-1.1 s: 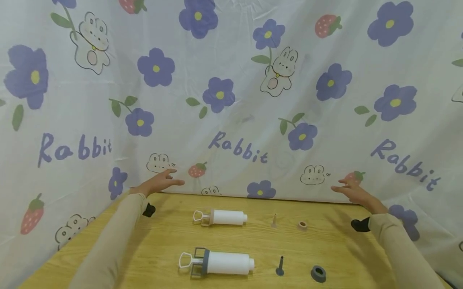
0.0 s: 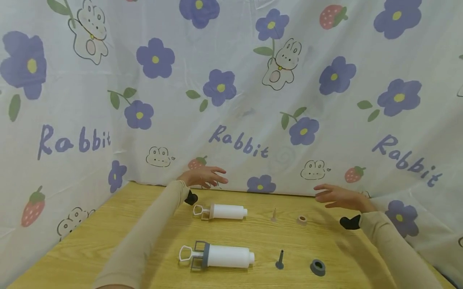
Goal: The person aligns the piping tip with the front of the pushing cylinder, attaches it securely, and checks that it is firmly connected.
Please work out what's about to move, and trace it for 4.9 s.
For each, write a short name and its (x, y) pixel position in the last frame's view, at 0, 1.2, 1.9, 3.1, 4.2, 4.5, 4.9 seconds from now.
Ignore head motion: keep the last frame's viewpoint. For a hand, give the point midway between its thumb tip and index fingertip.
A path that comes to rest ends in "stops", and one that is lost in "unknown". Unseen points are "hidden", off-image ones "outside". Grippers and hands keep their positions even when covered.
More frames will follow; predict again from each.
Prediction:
thin beige piping tip: (274, 216) (274, 216) (274, 216) hidden hidden hidden (279, 196)
small beige coupler ring: (302, 220) (302, 220) (302, 220) (300, 218) (293, 201) (293, 198) (294, 190)
left hand: (220, 176) (259, 190) (277, 208) (271, 218) (270, 212) (271, 204) (270, 196)
right hand: (307, 193) (294, 205) (291, 212) (290, 220) (282, 200) (282, 196) (286, 188)

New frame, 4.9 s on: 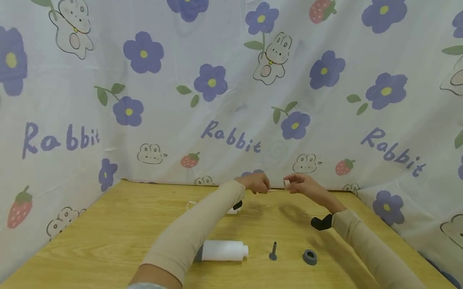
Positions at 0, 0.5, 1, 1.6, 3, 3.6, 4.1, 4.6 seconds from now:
thin beige piping tip: (272, 190) (272, 178) (274, 180) hidden hidden hidden hidden hidden
small beige coupler ring: (287, 184) (284, 179) (280, 180) stops
left hand: (263, 190) (262, 179) (263, 178) (270, 177) (267, 173) (254, 174) (230, 173) (208, 179)

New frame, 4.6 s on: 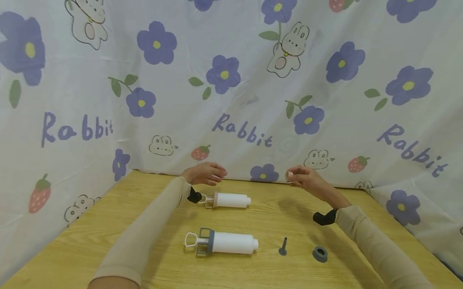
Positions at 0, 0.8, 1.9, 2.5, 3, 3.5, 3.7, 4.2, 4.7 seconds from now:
small white piping cylinder with beige collar: (227, 200) (227, 200) (225, 198) (233, 183) (238, 179) stops
small beige coupler ring: (289, 176) (289, 177) (289, 179) (280, 180) (272, 181) (272, 182) (272, 182) (274, 181) (274, 178)
left hand: (219, 172) (212, 188) (213, 193) (222, 181) (227, 179) (231, 180) (231, 180) stops
right hand: (281, 175) (281, 175) (281, 177) (273, 178) (265, 182) (263, 180) (263, 180) (265, 176) (267, 179)

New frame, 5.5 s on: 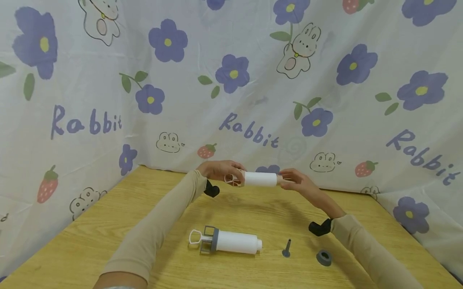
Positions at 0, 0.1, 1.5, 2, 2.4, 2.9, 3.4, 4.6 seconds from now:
small white piping cylinder with beige collar: (255, 179) (254, 179) (252, 182) (254, 181) (252, 179) (252, 180) (257, 180) (247, 196)
thin beige piping tip: (287, 181) (286, 182) hidden (288, 185) (286, 182) hidden hidden (279, 202)
small beige coupler ring: (279, 181) (280, 182) (276, 184) (279, 184) (277, 181) (277, 183) (282, 182) (271, 199)
left hand: (239, 178) (239, 178) (237, 181) (239, 180) (238, 178) (237, 178) (242, 180) (231, 193)
right hand: (274, 178) (271, 180) (269, 184) (272, 177) (274, 177) (268, 183) (273, 182) (266, 198)

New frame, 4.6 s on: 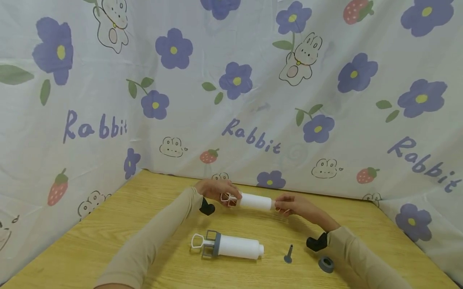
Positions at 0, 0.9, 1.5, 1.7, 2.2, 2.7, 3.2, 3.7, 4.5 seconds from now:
small white piping cylinder with beige collar: (250, 201) (247, 207) (249, 212) stops
left hand: (233, 198) (231, 204) (227, 193) (223, 188) (225, 191) (244, 206) (269, 214) (283, 233) (284, 254)
right hand: (268, 203) (264, 207) (278, 198) (285, 192) (299, 197) (312, 215) (311, 226) (310, 242) (314, 263)

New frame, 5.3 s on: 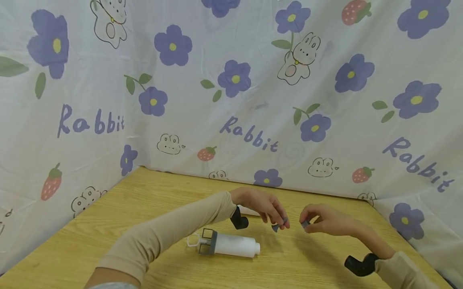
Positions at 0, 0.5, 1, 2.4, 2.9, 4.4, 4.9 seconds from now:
large white piping cylinder with gray collar: (227, 245) (227, 245) (227, 245) (227, 245) (227, 245) (227, 245) (230, 228)
thin gray piping tip: (280, 224) (273, 202) (273, 195) (283, 186) hidden hidden hidden
gray coupler ring: (305, 225) (304, 204) (289, 197) (288, 195) (292, 195) (292, 204) (292, 206)
left hand: (278, 224) (273, 202) (271, 196) (280, 190) (261, 185) (215, 238) (217, 221)
right hand: (294, 224) (296, 200) (281, 193) (282, 190) (285, 191) (284, 200) (284, 202)

